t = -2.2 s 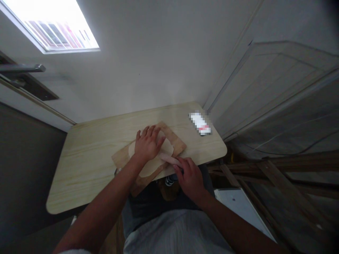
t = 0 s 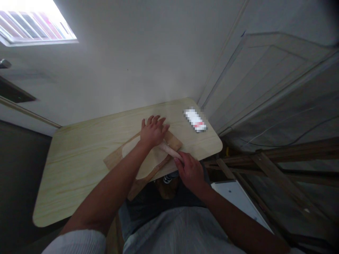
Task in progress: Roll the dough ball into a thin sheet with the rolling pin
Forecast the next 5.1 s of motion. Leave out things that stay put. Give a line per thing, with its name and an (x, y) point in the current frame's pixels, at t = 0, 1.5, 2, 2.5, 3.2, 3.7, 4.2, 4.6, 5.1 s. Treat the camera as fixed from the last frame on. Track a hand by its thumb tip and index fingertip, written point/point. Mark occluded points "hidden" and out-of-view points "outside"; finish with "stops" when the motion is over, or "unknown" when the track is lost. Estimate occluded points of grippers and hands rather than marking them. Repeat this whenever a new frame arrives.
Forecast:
wooden rolling pin: (167, 149) (170, 145) (160, 157) (150, 166) (153, 168) (151, 177) (154, 163) (155, 162) (155, 171)
left hand: (168, 126)/(166, 119) (168, 121)/(164, 120) (150, 145)/(148, 134) (137, 171)/(132, 161) (137, 157)/(134, 144) (134, 175)/(131, 159) (138, 150)/(136, 138) (140, 149)/(137, 138) (137, 177)/(131, 161)
right hand: (176, 159)/(178, 155) (179, 154)/(182, 151) (171, 167)/(175, 163) (168, 172)/(171, 170) (170, 168)/(173, 165) (171, 175)/(172, 168) (171, 154)/(176, 146) (172, 155)/(175, 150) (168, 167)/(176, 153)

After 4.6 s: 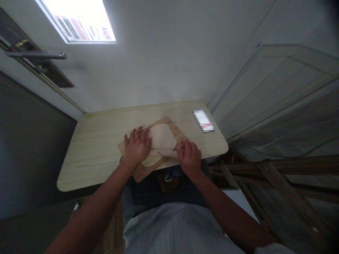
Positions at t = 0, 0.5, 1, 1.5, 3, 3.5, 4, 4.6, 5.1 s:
wooden rolling pin: (162, 152) (162, 160) (155, 144) (159, 143) (159, 134) (158, 145) (158, 157) (165, 152) (149, 159)
left hand: (150, 139)/(148, 129) (145, 161)/(141, 148) (139, 142)/(141, 130) (153, 141)/(149, 133) (151, 117)/(148, 113) (150, 132)/(148, 127) (155, 137)/(153, 129) (174, 121)/(171, 119) (148, 138)/(149, 130)
right hand: (178, 148)/(181, 144) (174, 157)/(182, 147) (162, 133)/(170, 126) (167, 135)/(170, 129) (171, 134)/(172, 129) (172, 151)/(174, 145) (164, 169)/(170, 172) (167, 166)/(170, 168) (148, 178)/(151, 178)

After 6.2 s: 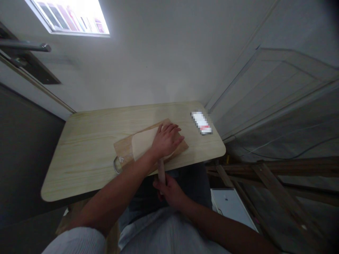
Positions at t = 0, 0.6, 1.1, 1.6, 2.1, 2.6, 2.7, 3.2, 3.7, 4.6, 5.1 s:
wooden rolling pin: (161, 164) (155, 166) (168, 161) (160, 162) (176, 148) (170, 155) (169, 155) (175, 138) (173, 139) (172, 127) (174, 138)
left hand: (183, 138)/(181, 131) (163, 139)/(163, 129) (176, 133)/(172, 127) (155, 145)/(151, 133) (175, 121)/(170, 114) (163, 142)/(154, 129) (162, 146)/(153, 132) (171, 119)/(164, 111) (170, 121)/(165, 117) (169, 106)/(165, 107) (170, 125)/(165, 120)
right hand: (153, 182)/(157, 183) (149, 186)/(154, 186) (172, 177)/(174, 178) (167, 180)/(169, 180) (185, 153)/(186, 154) (180, 164)/(181, 161) (181, 164)/(181, 161) (187, 145)/(189, 138) (179, 144)/(183, 135) (179, 118)/(180, 117) (181, 137)/(187, 139)

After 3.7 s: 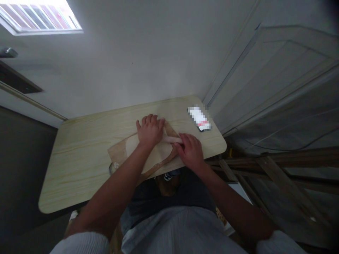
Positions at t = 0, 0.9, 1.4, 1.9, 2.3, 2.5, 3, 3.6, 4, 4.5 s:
wooden rolling pin: (168, 139) (167, 126) (169, 138) (171, 144) (174, 139) (171, 144) (160, 146) (178, 144) stops
left hand: (163, 121)/(158, 117) (161, 104)/(159, 105) (164, 125)/(158, 119) (161, 128)/(155, 121) (174, 117)/(170, 113) (169, 122)/(167, 118) (137, 136)/(136, 131) (138, 140)/(134, 136) (138, 138)/(133, 141) (143, 144)/(141, 144)
right hand: (175, 144)/(179, 135) (174, 116)/(175, 115) (177, 136)/(183, 138) (180, 151)/(185, 149) (182, 149)/(184, 145) (175, 154)/(179, 148) (166, 164)/(166, 154) (188, 163)/(186, 153) (186, 162)/(184, 154) (185, 162)/(184, 154)

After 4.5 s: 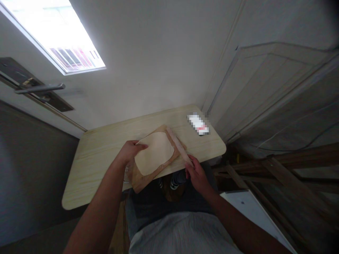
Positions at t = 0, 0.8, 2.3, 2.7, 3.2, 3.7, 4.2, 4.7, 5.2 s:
pale dough sheet: (154, 152) (148, 147) (153, 156) (153, 157) (152, 153) (153, 152) (154, 153) (152, 152) (151, 153)
left hand: (148, 147)/(147, 147) (142, 136)/(144, 136) (144, 168)/(142, 164) (138, 158)/(139, 152) (139, 145)/(136, 140) (157, 138)/(158, 135) (157, 134)/(159, 133) (147, 138)/(144, 140) (139, 153)/(137, 155)

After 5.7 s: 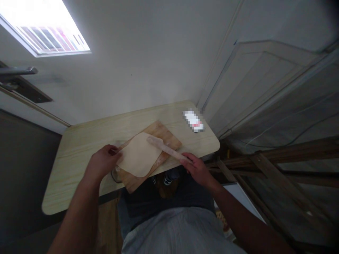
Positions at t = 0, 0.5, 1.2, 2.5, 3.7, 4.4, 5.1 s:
wooden rolling pin: (169, 151) (174, 152) (177, 153) (169, 133) (161, 131) (173, 147) (173, 149)
left hand: (122, 153)/(118, 152) (167, 139)/(166, 133) (177, 130)/(177, 126) (157, 126)/(154, 122) (152, 128)/(150, 124) (161, 131)/(160, 125) (162, 134)/(163, 127)
right hand: (181, 161)/(180, 157) (188, 159)/(188, 153) (189, 161)/(187, 169) (182, 133)/(182, 126) (172, 125)/(169, 122) (189, 156)/(190, 151) (185, 158)/(190, 160)

